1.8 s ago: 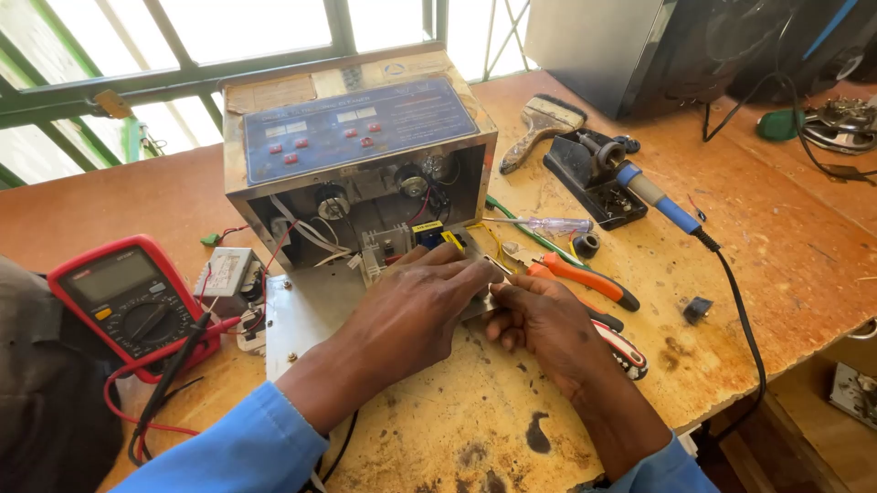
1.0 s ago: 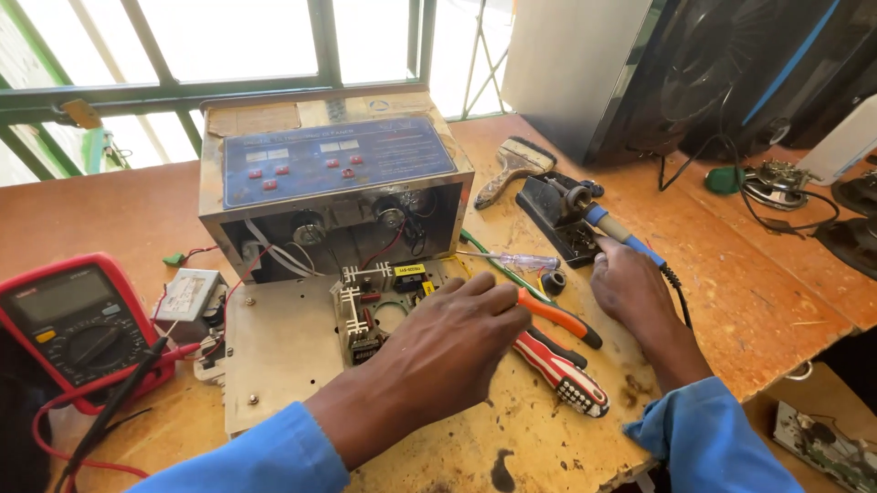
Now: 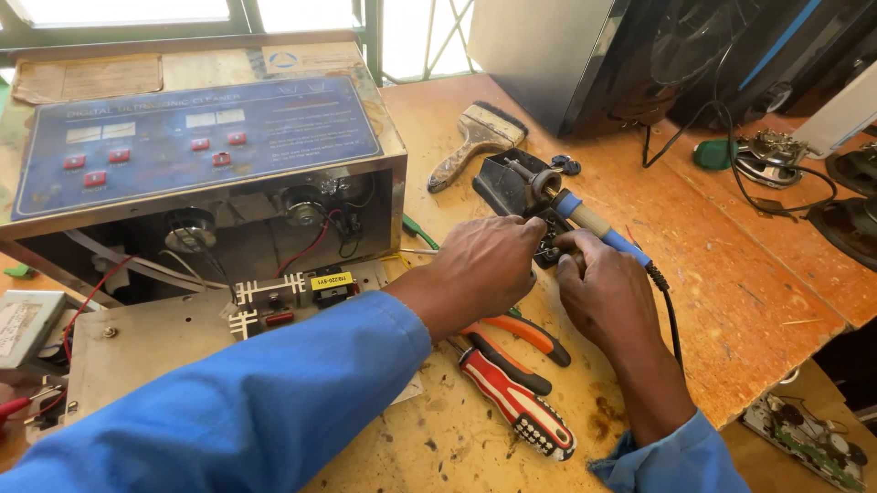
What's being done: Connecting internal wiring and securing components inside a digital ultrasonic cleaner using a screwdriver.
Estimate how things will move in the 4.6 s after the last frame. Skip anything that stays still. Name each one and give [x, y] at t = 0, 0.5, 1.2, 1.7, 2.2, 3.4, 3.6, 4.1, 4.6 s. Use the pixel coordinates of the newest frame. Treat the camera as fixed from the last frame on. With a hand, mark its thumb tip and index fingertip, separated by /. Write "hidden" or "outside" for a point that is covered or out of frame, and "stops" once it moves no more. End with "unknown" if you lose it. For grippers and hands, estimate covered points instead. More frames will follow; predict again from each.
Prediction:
left hand: [515, 270]/[527, 245] [517, 264]/[536, 260] [513, 269]/[535, 253] [528, 262]/[536, 224] [526, 261]/[545, 217] [531, 245]/[534, 234] [532, 244]/[531, 229] [531, 235]/[529, 243] [538, 246]/[530, 239]
right hand: [566, 262]/[553, 246] [558, 268]/[547, 251] [554, 260]/[548, 259] [559, 269]/[557, 268] [566, 278]/[567, 272] [572, 274]/[567, 267] [570, 273]/[561, 263] [570, 278]/[551, 252] [569, 274]/[549, 257]

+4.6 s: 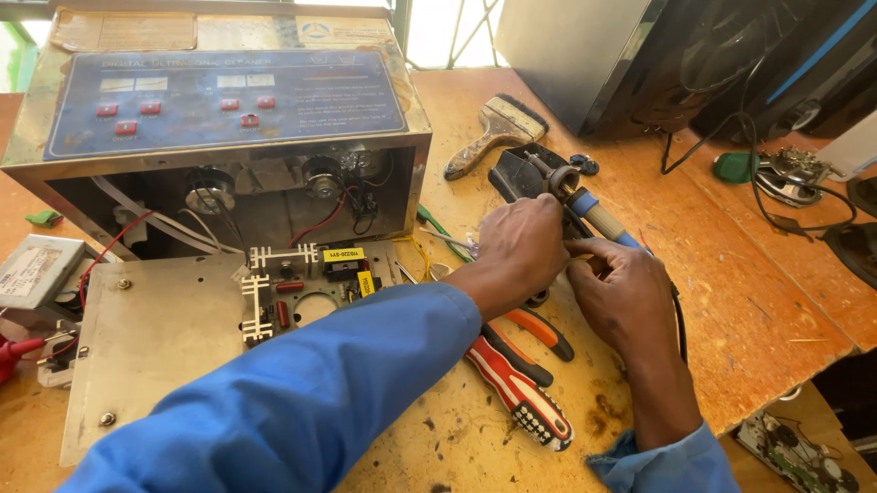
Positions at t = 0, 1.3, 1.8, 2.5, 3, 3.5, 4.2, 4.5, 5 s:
left hand: [550, 240]/[543, 234] [136, 466]/[141, 451] [121, 448]/[136, 431] [143, 453]/[164, 435] [155, 482]/[180, 440] outside outside outside outside
right hand: [579, 270]/[561, 252] [249, 456]/[260, 427] [241, 450]/[246, 429] [256, 428]/[280, 401] [265, 418]/[285, 408] [202, 489]/[196, 484] outside [250, 483]/outside outside/[244, 489]

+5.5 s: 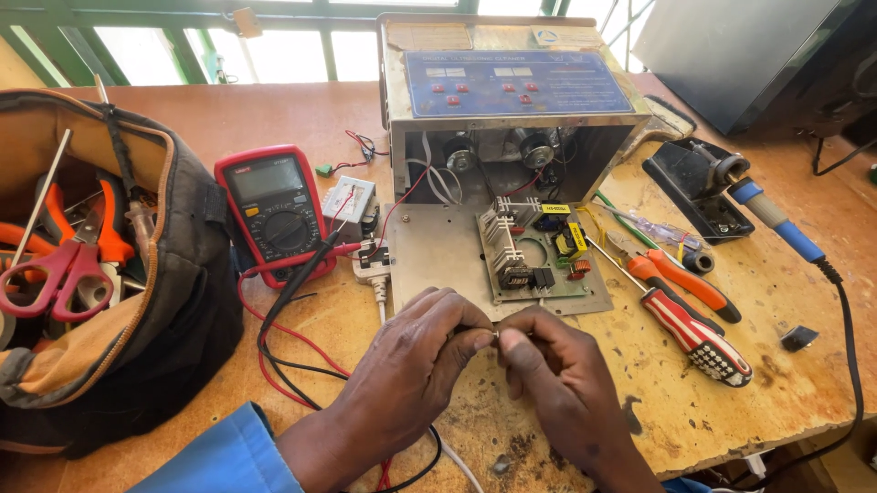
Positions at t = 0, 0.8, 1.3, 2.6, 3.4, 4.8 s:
small metal screw: [495, 336] [488, 330] [493, 330] [489, 338] [544, 323] [546, 327]
tiny metal nut: hidden hidden hidden [485, 338] [474, 325] [508, 352]
left hand: [490, 334]/[480, 343] [486, 331]/[474, 344] [489, 335]/[477, 346] [483, 328]/[475, 340] [476, 335]/[472, 332] [493, 348]/[469, 359]
right hand: [505, 337]/[497, 359] [498, 345]/[493, 331] [501, 341]/[495, 355] [489, 349]/[489, 343] [552, 326]/[549, 326] [554, 327]/[545, 332]

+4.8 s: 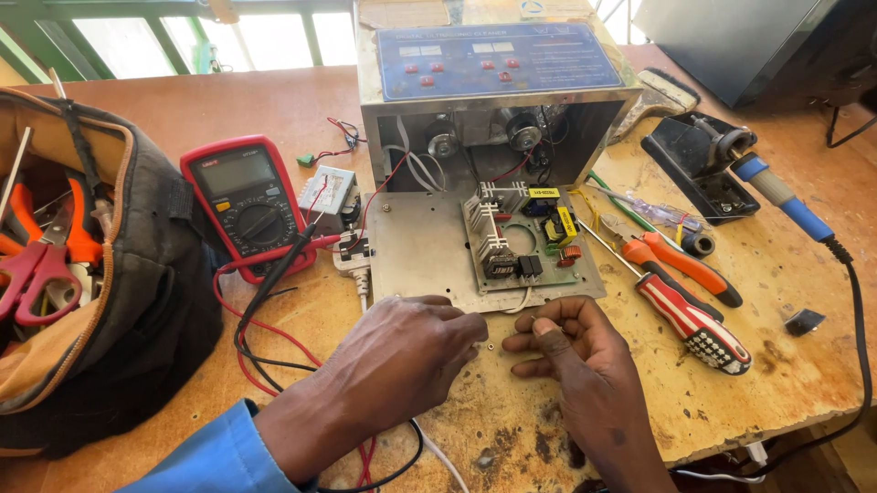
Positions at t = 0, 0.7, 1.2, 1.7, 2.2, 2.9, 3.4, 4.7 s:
metal base plate with circuit board: [478, 248] [502, 241] [502, 230] [502, 227] [498, 243] [502, 249] [496, 254] [495, 244]
small metal screw: [533, 319] [512, 307] [496, 276] hidden hidden hidden hidden hidden
left hand: [474, 343]/[450, 355] [493, 285]/[470, 295] [490, 264]/[487, 258] [493, 256]/[490, 251] [493, 293]/[466, 266] [443, 208]/[451, 212] [424, 203]/[450, 209] [474, 279]/[473, 282]
right hand: [540, 319]/[532, 324] [516, 316]/[517, 304] [504, 285]/[509, 281] [540, 267]/[545, 264] [526, 284]/[534, 280] [537, 288]/[552, 288] [536, 290]/[552, 294] [508, 293]/[519, 290]

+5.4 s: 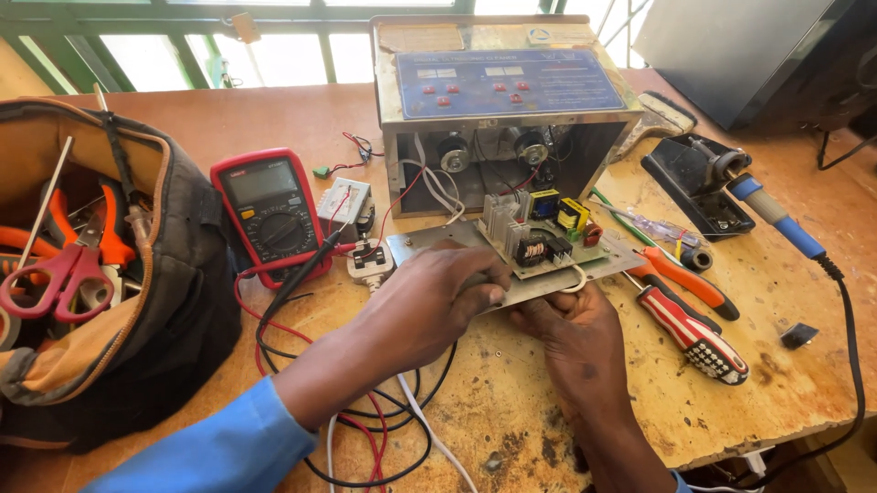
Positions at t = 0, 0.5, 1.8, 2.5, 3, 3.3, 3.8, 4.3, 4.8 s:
metal base plate with circuit board: [507, 253] [524, 251] [535, 253] [541, 255] [544, 257] [543, 257] [544, 256] [544, 258] [542, 266]
left hand: [499, 289]/[494, 292] [508, 272]/[518, 278] [522, 269]/[528, 282] [527, 274]/[529, 276] [533, 274]/[534, 282] [533, 278]/[532, 283] [535, 274]/[532, 279] [534, 271]/[537, 275] [527, 286]/[533, 277]
right hand: [517, 291]/[533, 274] [522, 287]/[534, 261] [523, 280]/[544, 264] [528, 274]/[547, 264] [529, 278]/[548, 267] [530, 277]/[548, 267] [532, 283]/[549, 270] [533, 280]/[552, 269] [530, 288]/[551, 275]

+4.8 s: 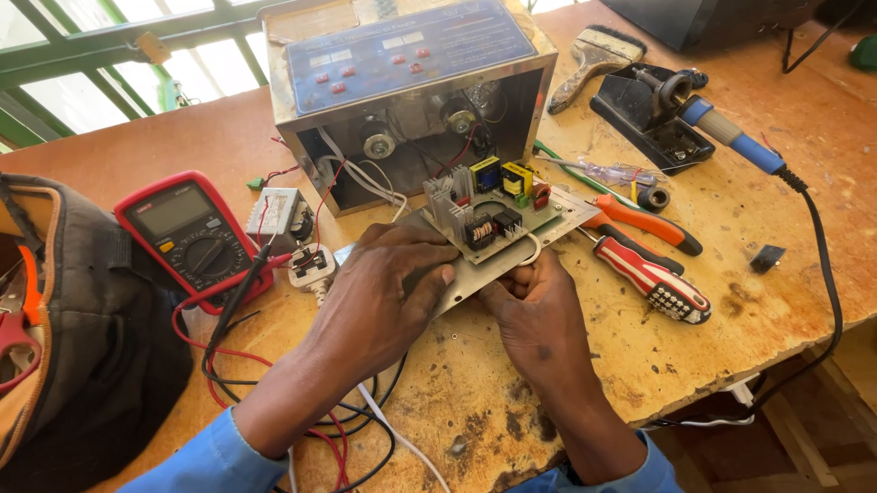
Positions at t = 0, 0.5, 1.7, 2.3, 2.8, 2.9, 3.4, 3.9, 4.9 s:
left hand: [453, 268]/[465, 255] [452, 270]/[467, 261] [475, 329]/[467, 258] [474, 321]/[473, 256] [482, 321]/[475, 252] [480, 321]/[474, 255] [478, 322]/[478, 258] [473, 324]/[482, 262] [470, 324]/[481, 269]
right hand: [459, 268]/[485, 249] [467, 276]/[484, 248] [476, 288]/[492, 277] [542, 326]/[529, 266] [529, 326]/[499, 245] [530, 327]/[499, 252] [525, 328]/[494, 258] [525, 323]/[489, 256] [525, 325]/[487, 271]

